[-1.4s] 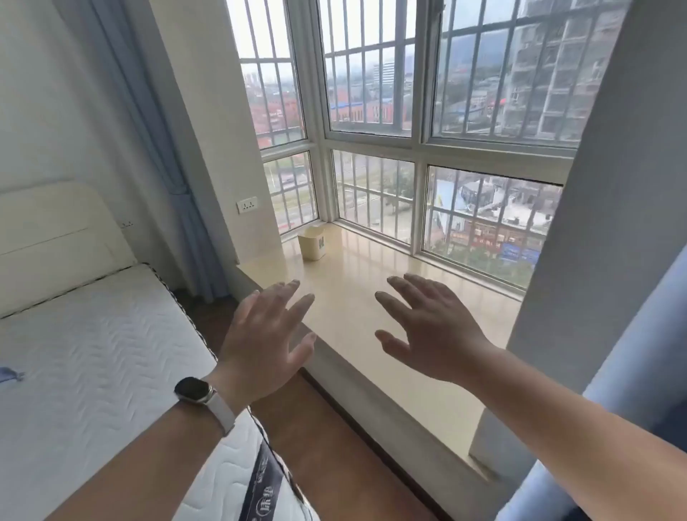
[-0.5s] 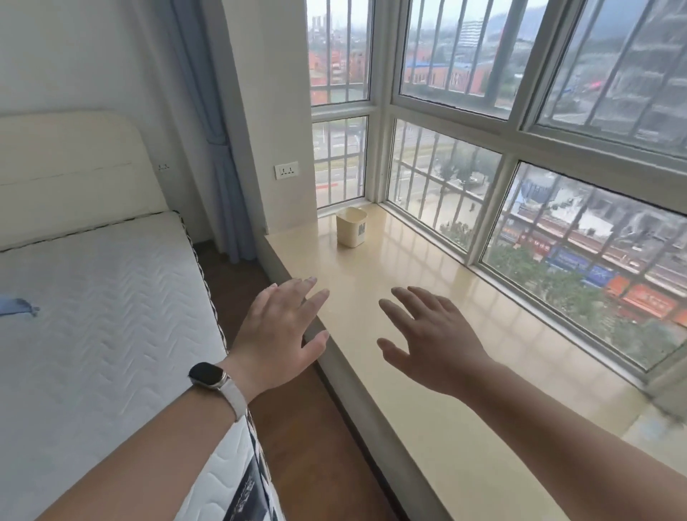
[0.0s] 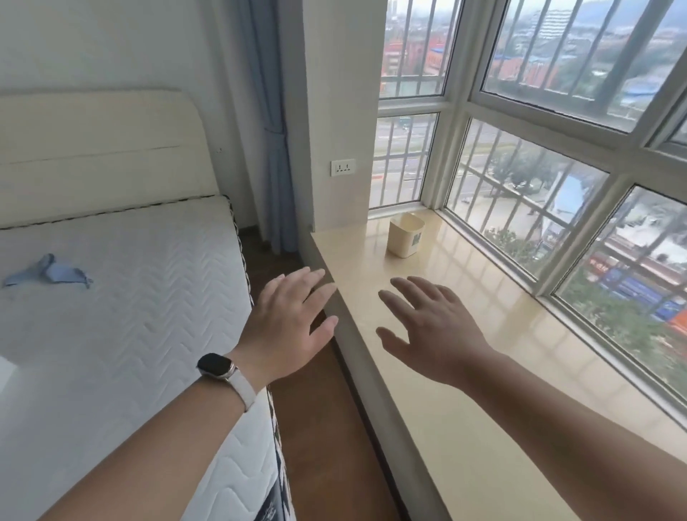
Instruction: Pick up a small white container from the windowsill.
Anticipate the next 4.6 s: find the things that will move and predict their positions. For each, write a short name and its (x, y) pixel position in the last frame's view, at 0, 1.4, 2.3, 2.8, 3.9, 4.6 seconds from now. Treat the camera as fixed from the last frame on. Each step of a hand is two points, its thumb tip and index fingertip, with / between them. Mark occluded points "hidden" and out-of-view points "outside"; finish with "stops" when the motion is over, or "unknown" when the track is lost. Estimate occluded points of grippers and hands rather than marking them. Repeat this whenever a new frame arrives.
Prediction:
left hand: (330, 317)/(327, 290) (301, 202)/(301, 191) (293, 170)/(297, 161) (337, 158)/(342, 152) (391, 200)/(397, 200) (398, 216)/(400, 218)
right hand: (382, 330)/(387, 299) (333, 201)/(334, 193) (318, 169)/(324, 165) (354, 162)/(361, 162) (407, 205)/(418, 210) (415, 228)/(417, 230)

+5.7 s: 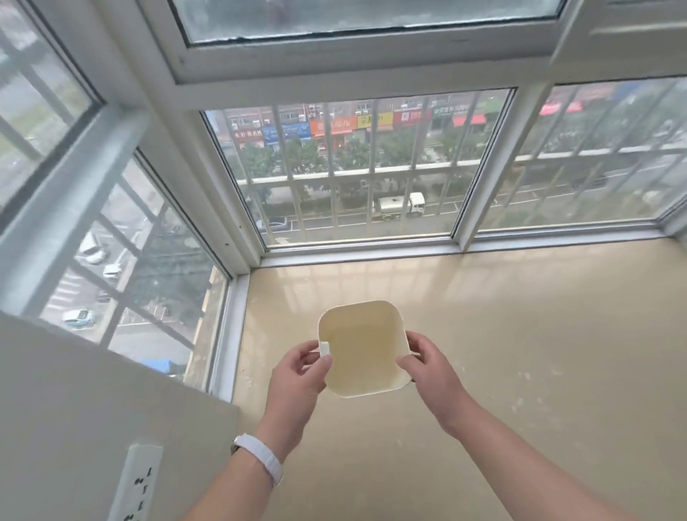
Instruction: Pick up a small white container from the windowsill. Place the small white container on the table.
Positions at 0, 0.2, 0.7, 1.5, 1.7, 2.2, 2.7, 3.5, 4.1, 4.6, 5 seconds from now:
small cream-white container: (364, 348) (380, 362) (498, 471) outside outside hidden hidden hidden hidden hidden hidden
left hand: (329, 359)/(325, 344) (338, 375)/(335, 357) (430, 444)/(438, 426) outside outside outside unknown
right hand: (400, 360)/(392, 336) (423, 380)/(416, 350) outside/(574, 481) outside outside unknown

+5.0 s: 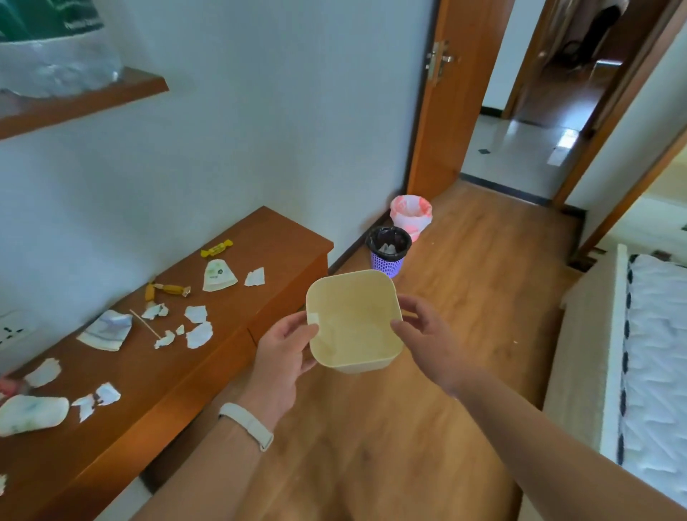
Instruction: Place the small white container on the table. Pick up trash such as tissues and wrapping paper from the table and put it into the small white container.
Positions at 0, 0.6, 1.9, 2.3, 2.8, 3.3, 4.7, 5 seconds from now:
small cream-white container: (354, 321) (349, 251) (285, 189) (261, 197) (252, 203) stops
left hand: (314, 325)/(317, 315) (324, 253)/(323, 247) (267, 189)/(263, 187) (244, 197)/(241, 196) (237, 202)/(233, 203) (235, 197)/(226, 203) (220, 342)/(209, 337) (212, 346)/(213, 339)
right hand: (394, 323)/(389, 299) (378, 241)/(373, 227) (301, 171)/(296, 165) (276, 180)/(269, 175) (266, 186)/(260, 182) (264, 179)/(259, 177) (264, 280)/(252, 282) (266, 279)/(263, 286)

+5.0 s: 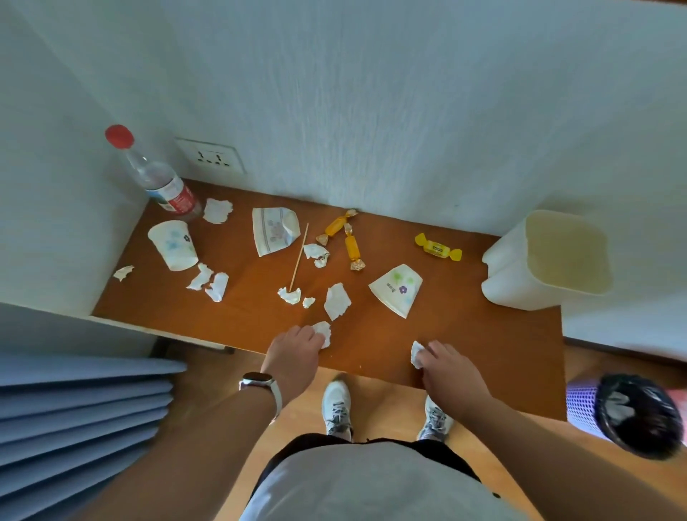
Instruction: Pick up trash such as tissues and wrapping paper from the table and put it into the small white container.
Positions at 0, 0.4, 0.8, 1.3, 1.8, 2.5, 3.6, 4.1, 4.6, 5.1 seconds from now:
large white tissue piece: (321, 334) (368, 329) (492, 275) (579, 258) hidden hidden hidden hidden hidden hidden
white tissue piece: (418, 353) (432, 346) (510, 289) (570, 265) hidden hidden hidden hidden hidden hidden
oblong white tissue piece: (337, 301) (337, 301) (337, 301) (337, 301) (337, 301) (337, 301) (352, 296) (430, 268) (561, 245) hidden
flattened paper cup with flower print: (396, 289) (396, 289) (396, 289) (396, 289) (396, 289) (396, 289) (391, 286) (469, 260) (594, 256) hidden
left hand: (307, 359)/(314, 355) (354, 340)/(358, 340) (475, 283)/(479, 285) (566, 264)/(560, 267) (530, 272)/(533, 261) (355, 310)/(356, 287) (343, 296)/(346, 295) (420, 267)/(427, 266) (554, 241)/(563, 239) (534, 265)/(545, 254)
right hand: (430, 366)/(418, 363) (445, 368)/(438, 363) (529, 310)/(524, 302) (605, 285)/(595, 279) (578, 278)/(569, 274) (419, 308)/(410, 281) (403, 302)/(405, 287) (485, 290)/(490, 267) (604, 276)/(611, 271) (580, 270)/(583, 265)

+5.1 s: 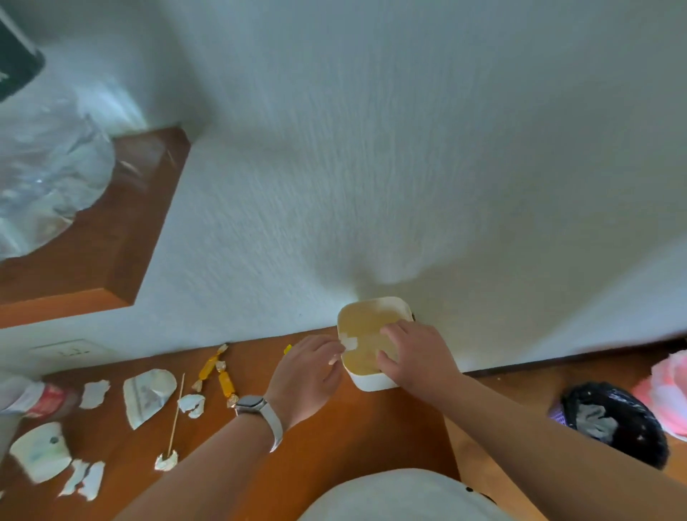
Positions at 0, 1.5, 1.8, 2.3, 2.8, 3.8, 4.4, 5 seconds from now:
small crumpled paper scrap: (165, 462) (175, 475) (179, 475) (211, 418) (337, 344) hidden hidden hidden
tiny white paper scrap: hidden (284, 420) (278, 436) (263, 407) (363, 349) hidden hidden hidden
yellow candy wrapper: (288, 349) (288, 349) (288, 349) (288, 349) (288, 349) (288, 349) (284, 354) (290, 380)
left hand: (339, 365)/(345, 351) (169, 479)/(169, 458) (172, 476)/(175, 465) (210, 421)/(210, 415) (343, 345)/(345, 335) (256, 385)/(255, 357) (227, 395)/(218, 377) (231, 393)/(232, 382)
right hand: (381, 353)/(388, 344) (321, 423)/(318, 417) (313, 431)/(312, 430) (298, 401)/(294, 398) (380, 345)/(377, 342) (299, 364)/(299, 356) (290, 372)/(288, 353) (298, 389)/(296, 379)

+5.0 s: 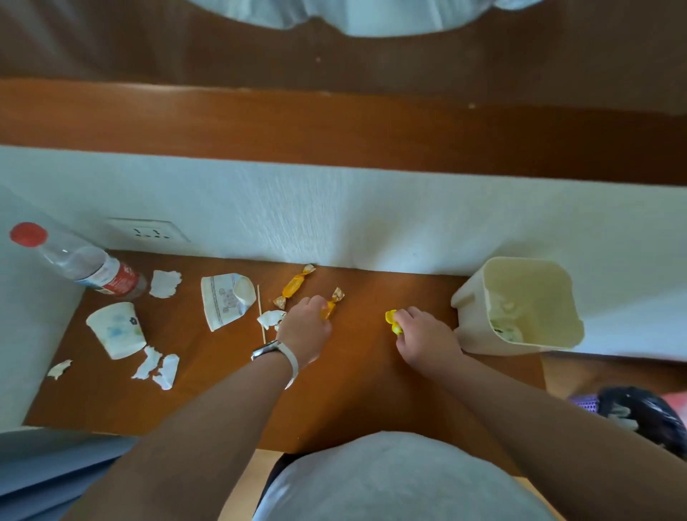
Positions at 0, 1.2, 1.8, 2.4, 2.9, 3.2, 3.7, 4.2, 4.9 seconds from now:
yellow candy wrapper: (394, 321) (516, 300) (510, 311) (505, 320) stops
orange candy wrapper: (330, 306) (518, 310) hidden hidden hidden hidden hidden hidden hidden
orange candy wrapper: (293, 286) (293, 286) (293, 286) (293, 286) (293, 286) (285, 296) (310, 325) (375, 325) (551, 304)
crumpled white paper wad: (272, 319) (272, 319) (272, 319) (272, 319) (272, 319) (284, 320) (282, 331) (340, 310) (533, 306)
left hand: (325, 318)/(325, 306) (516, 315)/(517, 301) (471, 338)/(464, 310) (289, 361)/(284, 329) (270, 337)/(271, 311) (273, 332)/(275, 323) (274, 347)/(274, 339) (334, 329)/(340, 317) (537, 316)/(538, 304)
right hand: (403, 333)/(397, 322) (557, 323)/(552, 316) (530, 311)/(525, 315) (368, 334)/(362, 305) (306, 320)/(299, 295) (292, 305)/(278, 285) (315, 333)/(305, 321) (377, 335)/(370, 311) (575, 320)/(570, 302)

